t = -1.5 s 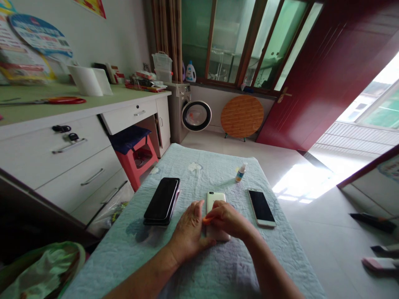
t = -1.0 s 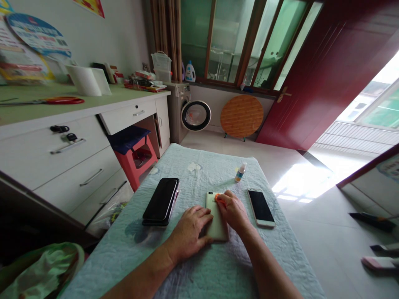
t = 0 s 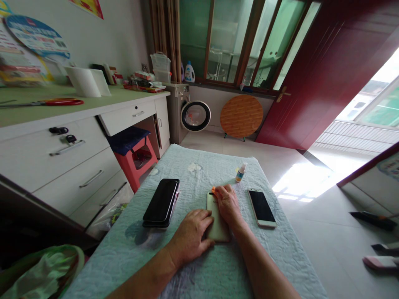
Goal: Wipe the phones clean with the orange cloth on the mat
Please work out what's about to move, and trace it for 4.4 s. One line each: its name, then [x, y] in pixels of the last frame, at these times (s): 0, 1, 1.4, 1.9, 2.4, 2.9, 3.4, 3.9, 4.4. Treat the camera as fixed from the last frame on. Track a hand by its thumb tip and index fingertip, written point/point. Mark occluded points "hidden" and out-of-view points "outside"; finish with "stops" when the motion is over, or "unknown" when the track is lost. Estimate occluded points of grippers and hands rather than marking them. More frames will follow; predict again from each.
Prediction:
small orange cloth: [214, 189] [211, 192] [221, 191] [211, 192] [211, 191] [223, 193] [227, 204] [231, 231] [232, 234]
right hand: [217, 191]/[214, 192] [212, 196]/[210, 192] [222, 192]/[220, 194] [212, 193]/[207, 193] [212, 194]/[210, 192] [224, 193]/[222, 196] [229, 202]/[227, 207] [233, 229]/[230, 238] [235, 231]/[232, 241]

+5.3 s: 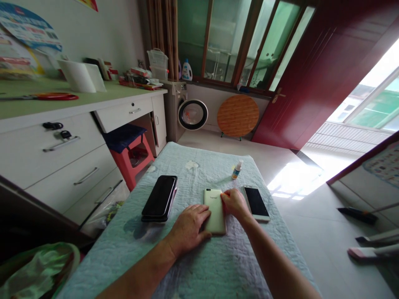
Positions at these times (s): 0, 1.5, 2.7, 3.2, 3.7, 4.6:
small orange cloth: [223, 194] [216, 189] [218, 192] [203, 195] [205, 199] [211, 209]
left hand: [213, 235]/[213, 215] [210, 235]/[212, 214] [213, 235]/[214, 217] [212, 232]/[216, 225] stops
right hand: [223, 194]/[222, 200] [217, 187]/[216, 192] [218, 186]/[217, 188] [205, 193]/[201, 196] [204, 206]/[202, 210] [212, 213]/[209, 219]

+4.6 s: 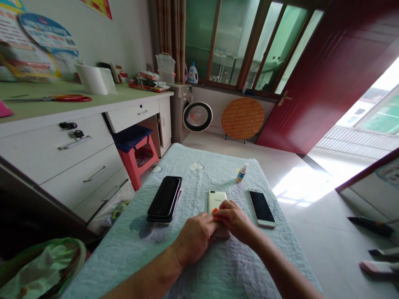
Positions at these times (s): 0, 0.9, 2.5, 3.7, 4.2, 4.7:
small orange cloth: [215, 212] [215, 212] [206, 199] [223, 200] [218, 207] [220, 227]
left hand: [219, 232]/[221, 230] [217, 233]/[219, 232] [213, 234]/[216, 236] [213, 233]/[215, 237] [214, 232]/[216, 236] [209, 211]/[219, 202]
right hand: [217, 216]/[213, 222] [216, 215]/[213, 222] [209, 200]/[205, 203] [222, 203]/[220, 206] [219, 210]/[215, 214] [221, 228]/[219, 235]

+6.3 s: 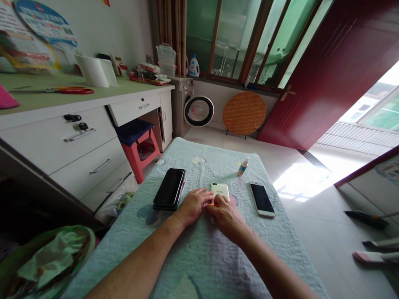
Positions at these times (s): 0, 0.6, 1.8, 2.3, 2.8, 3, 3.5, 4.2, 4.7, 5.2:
small orange cloth: [210, 205] hidden hidden hidden [241, 219] [227, 214] [226, 212] [219, 207] [217, 207] [225, 200]
left hand: [207, 202]/[217, 198] [213, 211]/[216, 198] [213, 212]/[216, 198] [213, 212]/[217, 198] [214, 213]/[217, 199] [214, 214]/[217, 201] [216, 230]/[217, 203] stops
right hand: [211, 214]/[207, 215] [221, 228]/[216, 233] [227, 226]/[223, 229] [216, 226]/[213, 229] [238, 221]/[236, 223] [229, 217]/[228, 222] [226, 215]/[225, 221] [218, 213]/[216, 216] [218, 217]/[214, 218] [225, 203]/[220, 204]

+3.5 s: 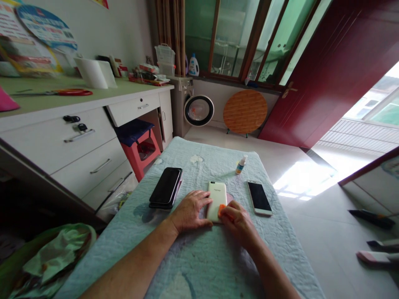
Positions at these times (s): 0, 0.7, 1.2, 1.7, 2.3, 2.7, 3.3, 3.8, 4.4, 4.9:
small orange cloth: [222, 210] [215, 206] [213, 206] [222, 199] [217, 209] [219, 209] [218, 182] [210, 211] [211, 182] [219, 180]
right hand: [222, 214]/[221, 220] [214, 211]/[212, 214] [214, 215]/[210, 217] [221, 202]/[216, 202] [217, 213]/[213, 215] [219, 211]/[219, 217] [218, 183]/[216, 186] [210, 213]/[209, 220] [211, 184]/[209, 186] [220, 180]/[217, 182]

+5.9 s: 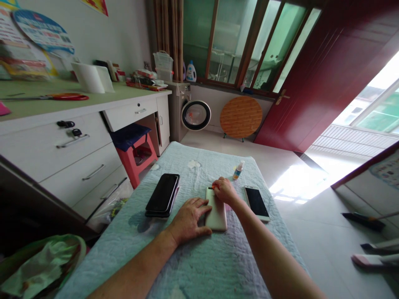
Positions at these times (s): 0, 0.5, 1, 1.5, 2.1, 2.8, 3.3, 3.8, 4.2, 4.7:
small orange cloth: [214, 188] [222, 191] [224, 216] [225, 212] [222, 188] [208, 185] [223, 189] [227, 208] [229, 229] [219, 215]
right hand: [215, 186]/[211, 188] [223, 190]/[221, 191] [225, 216]/[223, 219] [225, 218]/[222, 222] [223, 188]/[220, 190] [209, 186]/[206, 187] [225, 188]/[222, 190] [229, 207]/[225, 209] [232, 230]/[227, 234] [222, 216]/[218, 218]

